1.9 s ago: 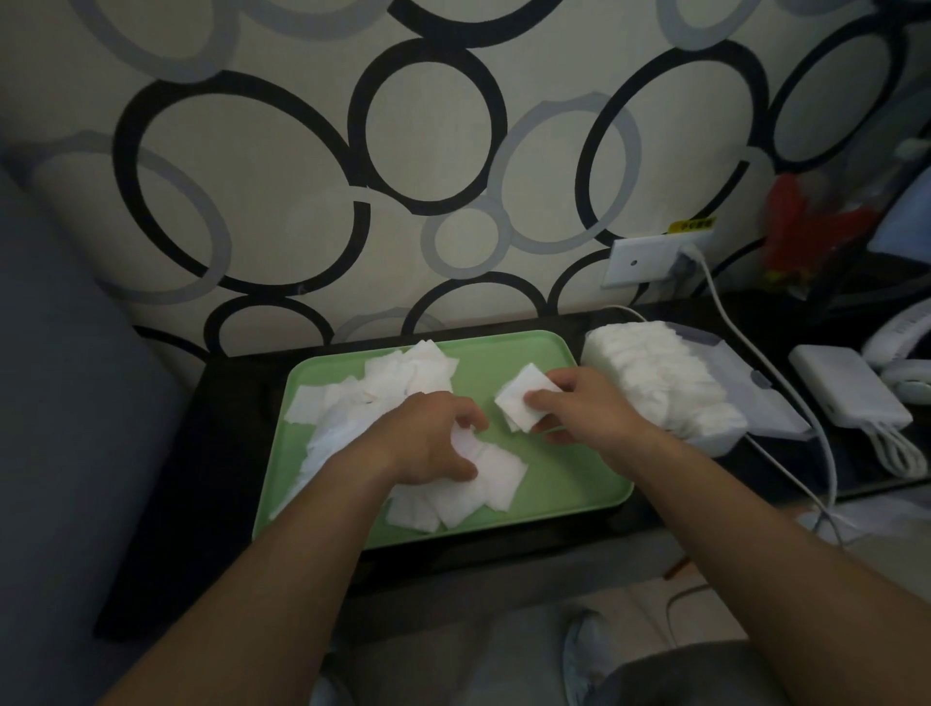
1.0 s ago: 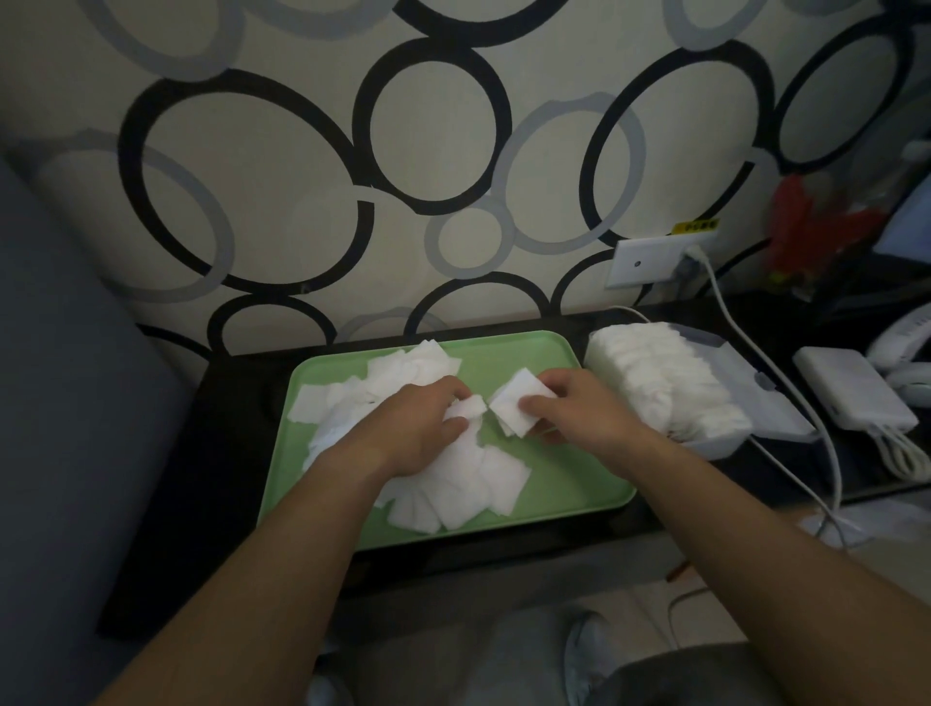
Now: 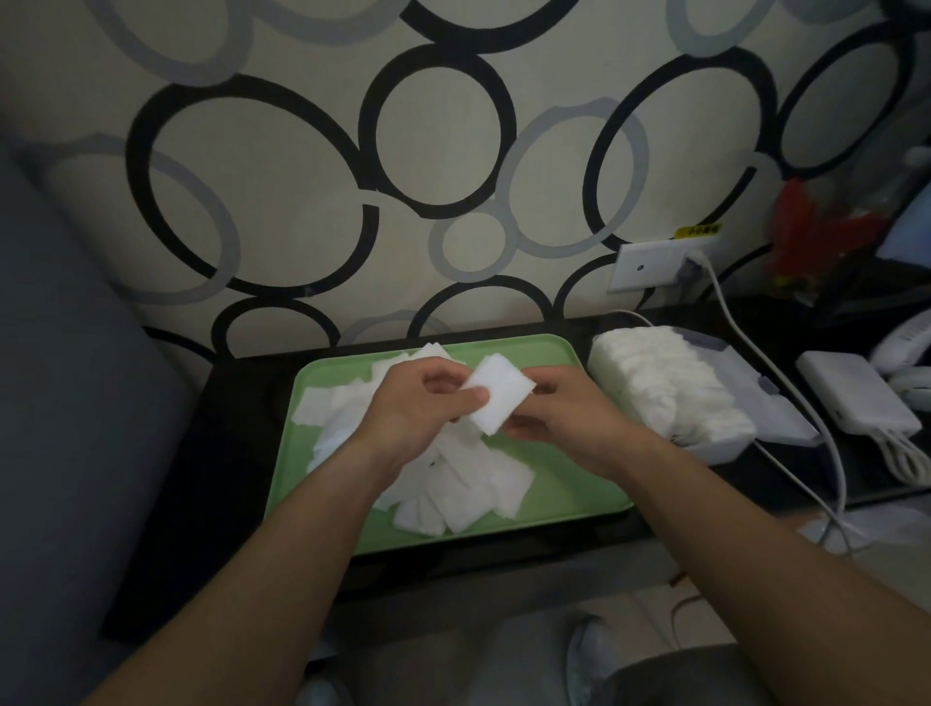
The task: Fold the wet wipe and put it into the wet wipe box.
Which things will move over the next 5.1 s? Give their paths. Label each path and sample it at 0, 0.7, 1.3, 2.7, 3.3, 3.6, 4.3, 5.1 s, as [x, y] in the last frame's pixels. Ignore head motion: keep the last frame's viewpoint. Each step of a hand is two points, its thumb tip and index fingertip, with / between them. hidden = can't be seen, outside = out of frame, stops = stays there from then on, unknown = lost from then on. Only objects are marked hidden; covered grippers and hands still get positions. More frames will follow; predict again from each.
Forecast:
stack of white wet wipes: [498, 392] [467, 405] [403, 386] [617, 370] [681, 414] [676, 432] hidden hidden
left hand: [486, 393]/[480, 382] [464, 407]/[465, 382] [395, 388]/[389, 371] [588, 394]/[575, 373] [658, 439]/[659, 421] [655, 440]/[667, 434] [604, 405]/[613, 401] [428, 449]/[434, 435]
right hand: [499, 405]/[489, 392] [482, 390]/[472, 406] [471, 440]/[475, 436] [609, 369]/[606, 359] [680, 415]/[662, 392] [660, 417]/[637, 401] [660, 401]/[654, 376] [482, 497]/[487, 457]

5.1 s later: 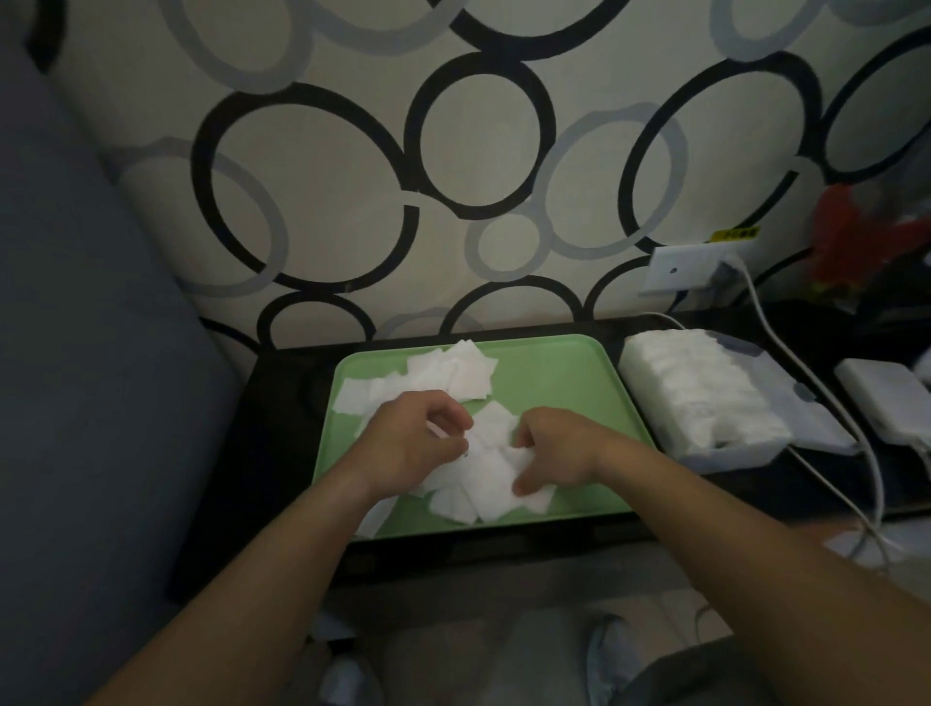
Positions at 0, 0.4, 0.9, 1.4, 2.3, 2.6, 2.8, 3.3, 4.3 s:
stack of white wet wipes: [521, 475] [522, 456] [541, 419] [510, 428] [528, 407] [547, 416] [574, 417] [736, 392] [690, 423]
left hand: [464, 440]/[470, 427] [491, 483]/[503, 418] [487, 461]/[492, 442] [494, 423]/[497, 404] [526, 400]/[500, 374] [548, 410]/[530, 392] [568, 400]/[548, 375] [681, 417]/[677, 395] [709, 430]/[681, 397]
right hand: [514, 489]/[519, 451] [528, 469]/[511, 427] [538, 417]/[538, 414] [526, 424]/[518, 413] [527, 410]/[521, 399] [538, 413]/[536, 376] [570, 415]/[558, 387] [748, 395]/[716, 370] [695, 434]/[680, 423]

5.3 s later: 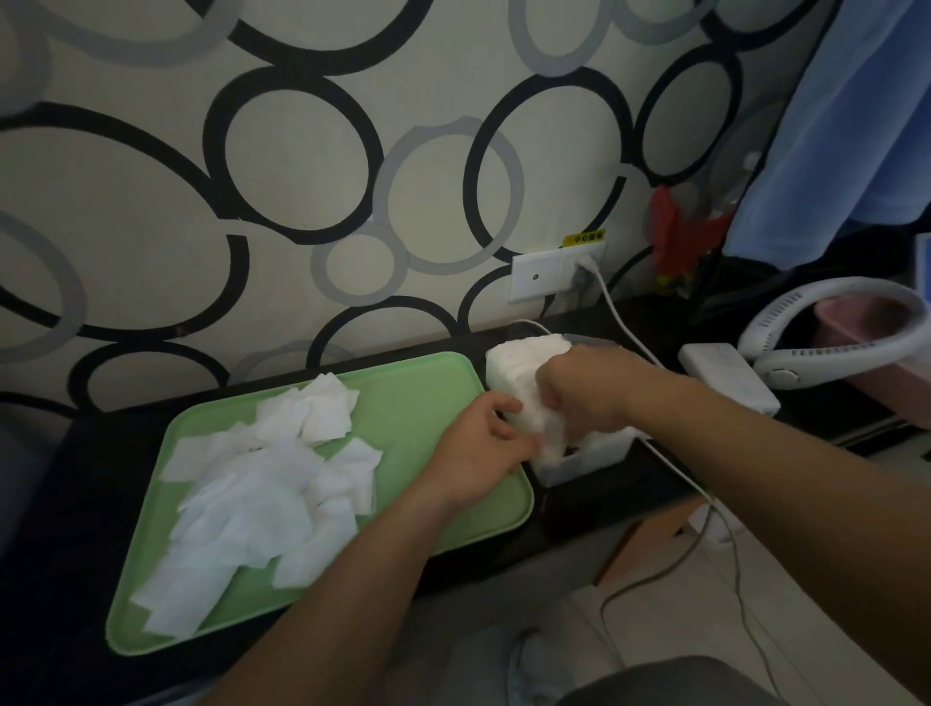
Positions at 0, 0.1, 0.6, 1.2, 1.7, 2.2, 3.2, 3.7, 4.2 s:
stack of white wet wipes: hidden hidden [347, 476] [337, 488] [358, 443] [317, 429] [316, 415] [313, 412] [285, 427]
left hand: [539, 440]/[521, 412] [510, 427]/[497, 412] [306, 445]/[315, 437] [238, 452]/[247, 445] [295, 453]/[291, 435] [304, 417]/[304, 407] [311, 428]/[299, 413] [318, 419]/[307, 408] [283, 402]/[302, 405]
right hand: [560, 443]/[551, 410] [560, 424]/[539, 395] [378, 451]/[351, 445] [356, 489]/[338, 460] [358, 451]/[356, 433] [334, 456]/[325, 421] [327, 429]/[319, 410] [310, 427]/[316, 411] [300, 433]/[299, 427]

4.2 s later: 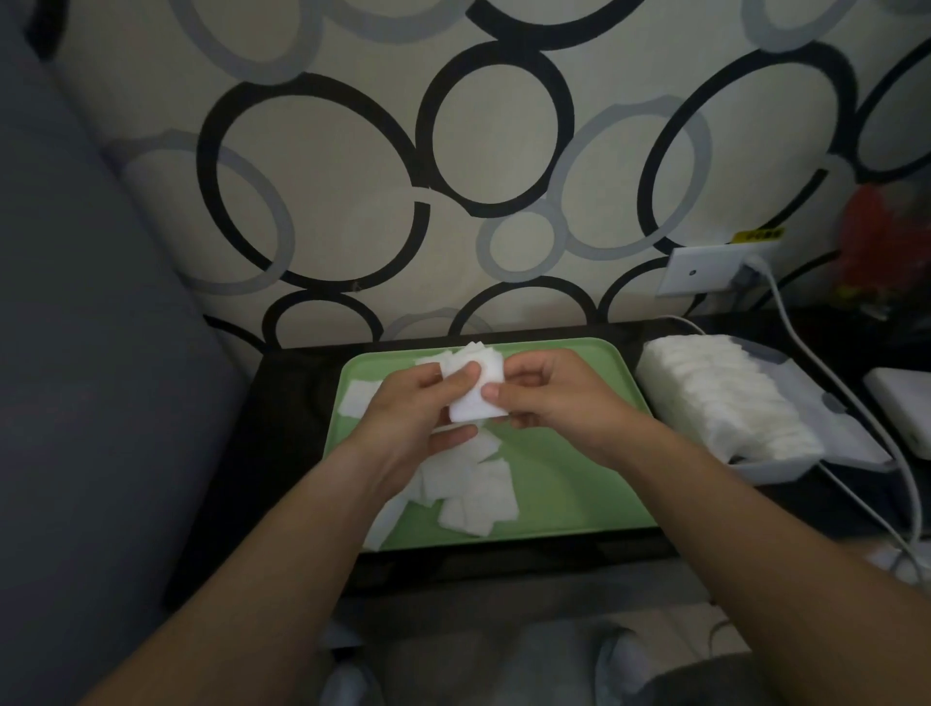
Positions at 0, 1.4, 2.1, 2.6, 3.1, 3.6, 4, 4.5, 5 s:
stack of white wet wipes: [474, 384] [392, 387] [477, 390] [483, 383] [485, 377] [487, 364] [497, 369] [567, 373] [771, 380]
left hand: [475, 362]/[485, 367] [388, 369]/[389, 366] [462, 400]/[479, 375] [464, 401]/[488, 376] [476, 406]/[482, 372] [480, 397]/[482, 362] [493, 397]/[501, 361] [577, 393]/[571, 361] [716, 391]/[697, 367]
right hand: [485, 392]/[482, 387] [478, 359]/[468, 358] [480, 387]/[479, 391] [487, 379]/[497, 357] [496, 345]/[490, 343] [497, 345]/[502, 340] [510, 349]/[515, 348] [575, 355]/[594, 299] [773, 392]/[780, 378]

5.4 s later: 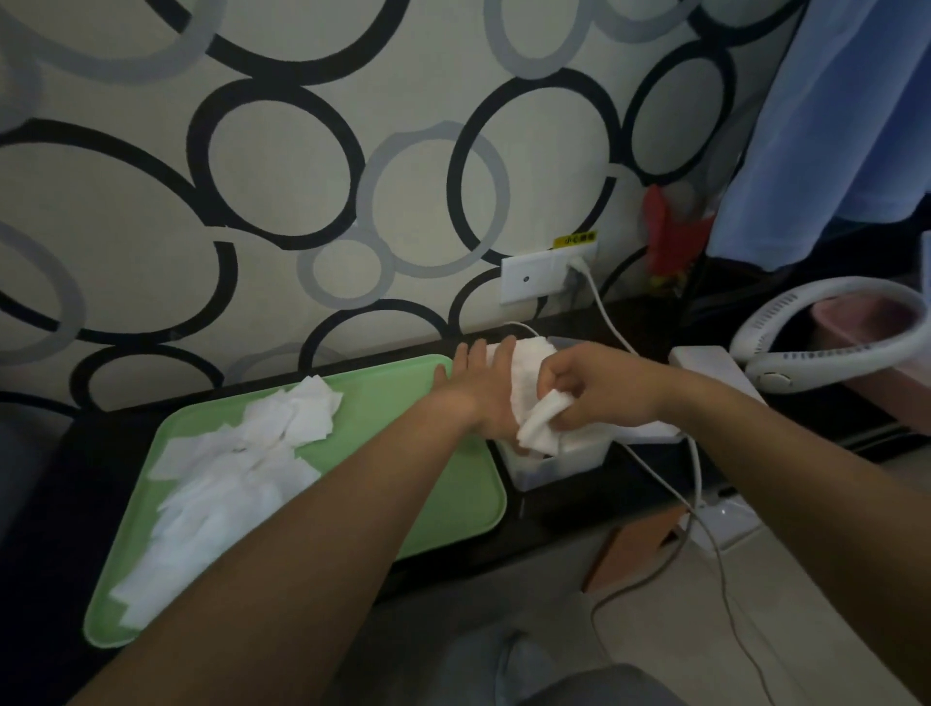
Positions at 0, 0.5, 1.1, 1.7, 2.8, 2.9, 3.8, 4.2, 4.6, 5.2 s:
stack of white wet wipes: [544, 421] [535, 444] hidden hidden hidden hidden hidden hidden hidden hidden
stack of white wet wipes: [311, 409] [311, 409] [311, 409] [311, 409] [283, 399] [248, 397] [219, 426] [278, 426] [290, 420] [230, 414]
left hand: [528, 444]/[508, 333] [525, 424]/[501, 336] [477, 412]/[450, 346] [223, 439]/[231, 422] [248, 392]/[249, 377] [213, 389]/[214, 381] [194, 420]/[204, 414] [243, 413]/[263, 404] [264, 421]/[278, 407] [201, 413]/[203, 397]
right hand: [558, 427]/[546, 411] [539, 449]/[521, 440] [542, 414]/[520, 404] [334, 414]/[321, 413] [273, 407]/[278, 409] [295, 386]/[297, 407] [273, 378]/[267, 373] [264, 442]/[275, 420] [275, 445]/[296, 421] [299, 415]/[329, 382]

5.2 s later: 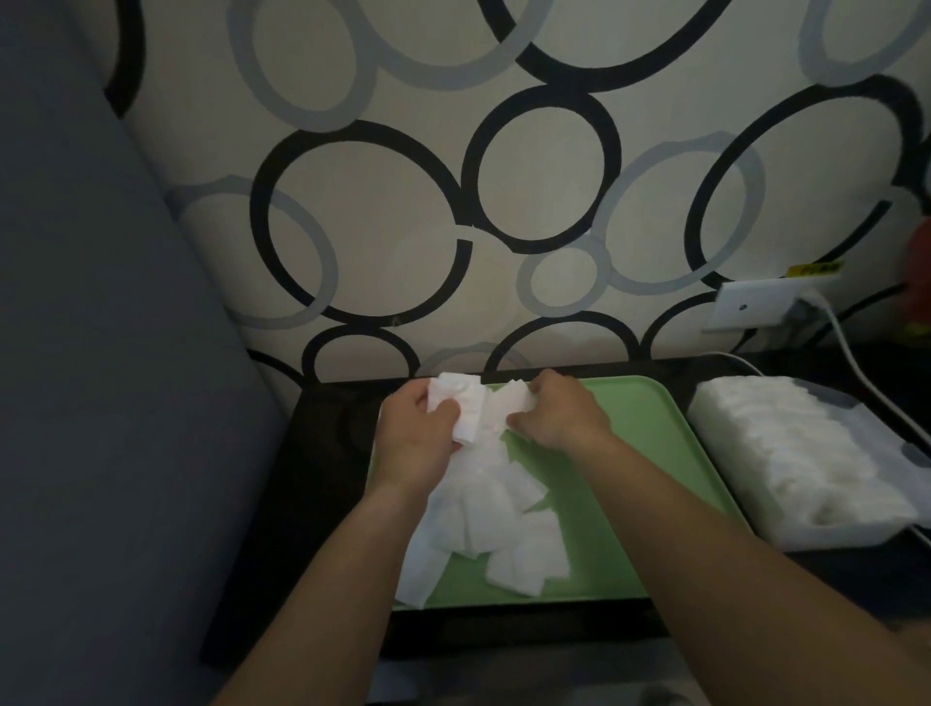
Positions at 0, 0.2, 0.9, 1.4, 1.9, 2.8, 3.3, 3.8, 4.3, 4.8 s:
stack of white wet wipes: [457, 406] [452, 408] [493, 426] [549, 442] [558, 438] [596, 463] [645, 455] [829, 426] [862, 427] [813, 492]
left hand: [449, 402]/[455, 388] [445, 408]/[453, 392] [486, 424]/[492, 405] [537, 422]/[548, 416] [551, 416]/[563, 422] [583, 467]/[598, 439] [647, 466]/[657, 435] [760, 437]/[740, 413] [814, 508]/[773, 366] [783, 486]/[761, 375]
right hand: [512, 417]/[535, 388] [514, 423]/[536, 396] [595, 478]/[586, 478] [573, 438]/[560, 422] [577, 429]/[574, 418] [604, 463]/[604, 417] [651, 455]/[647, 419] [841, 432]/[843, 418] [892, 435]/[871, 418] [837, 492]/[802, 472]

